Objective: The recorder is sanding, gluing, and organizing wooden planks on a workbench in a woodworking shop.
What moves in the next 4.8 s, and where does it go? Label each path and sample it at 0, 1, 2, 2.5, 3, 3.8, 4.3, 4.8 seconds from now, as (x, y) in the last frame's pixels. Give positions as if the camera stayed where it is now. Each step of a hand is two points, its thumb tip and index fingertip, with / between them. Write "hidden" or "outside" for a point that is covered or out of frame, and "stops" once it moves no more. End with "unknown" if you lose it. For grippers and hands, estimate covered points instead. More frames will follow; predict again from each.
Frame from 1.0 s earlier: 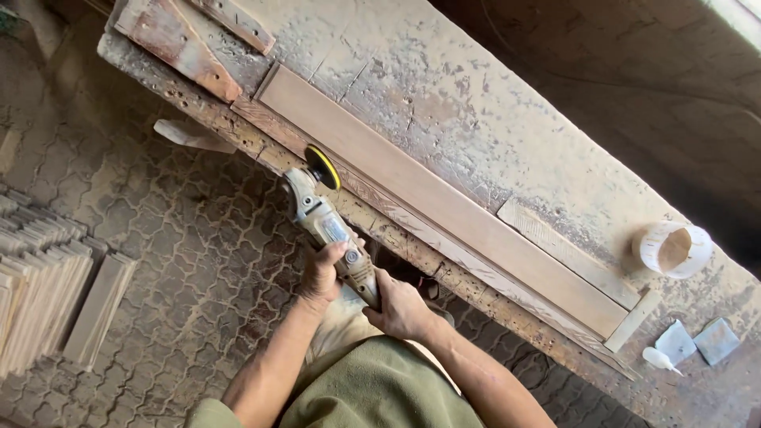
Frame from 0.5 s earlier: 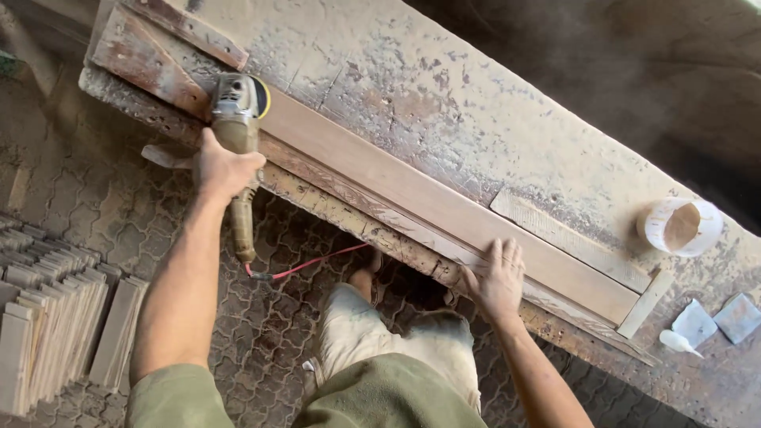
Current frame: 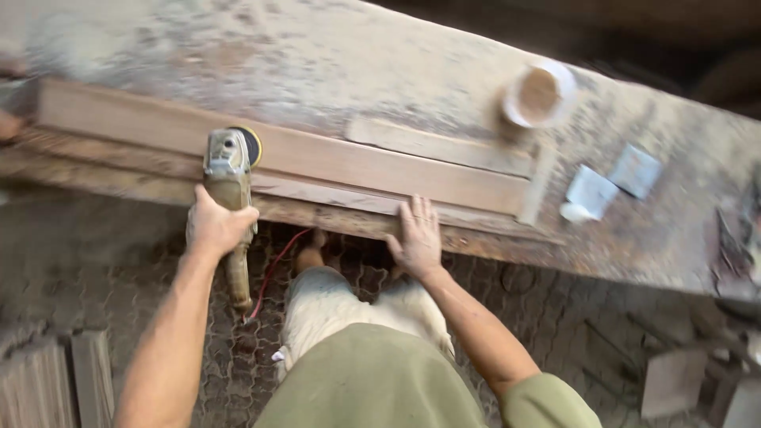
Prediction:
angle grinder with yellow sanding disc: (230, 197) (257, 188) (360, 221) (468, 229) (431, 225) (122, 197) (429, 237) (357, 227)
left hand: (253, 213)/(204, 187) (273, 207)/(246, 183) (378, 243)/(345, 208) (482, 255)/(456, 215) (434, 246)/(410, 213) (148, 208)/(113, 193) (434, 260)/(412, 227) (358, 248)/(336, 217)
right hand: (389, 238)/(404, 204) (473, 235)/(510, 216) (481, 257)/(508, 245) (504, 272)/(527, 263) (499, 232)/(525, 218) (502, 220)/(521, 206) (523, 240)/(542, 222) (494, 222)/(515, 207)

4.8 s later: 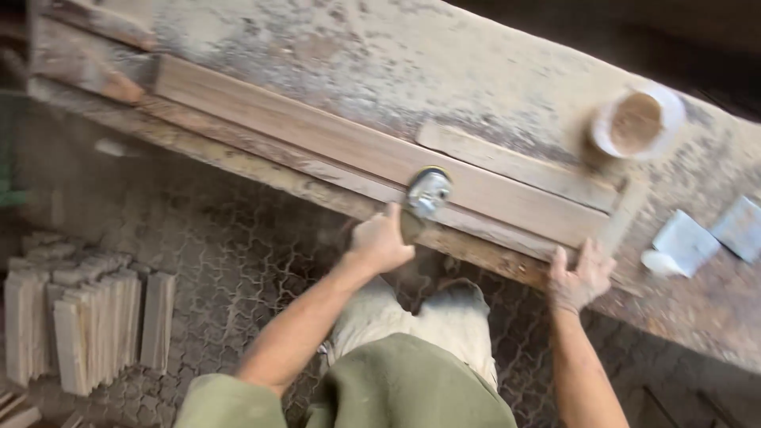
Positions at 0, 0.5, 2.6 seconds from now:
angle grinder with yellow sanding disc: (411, 224) (178, 144) (235, 206)
left hand: (409, 245)/(393, 210) (200, 164)/(181, 145) (198, 196)/(219, 183)
right hand: (559, 248)/(588, 236) (566, 246)/(600, 238) (333, 253)/(338, 214)

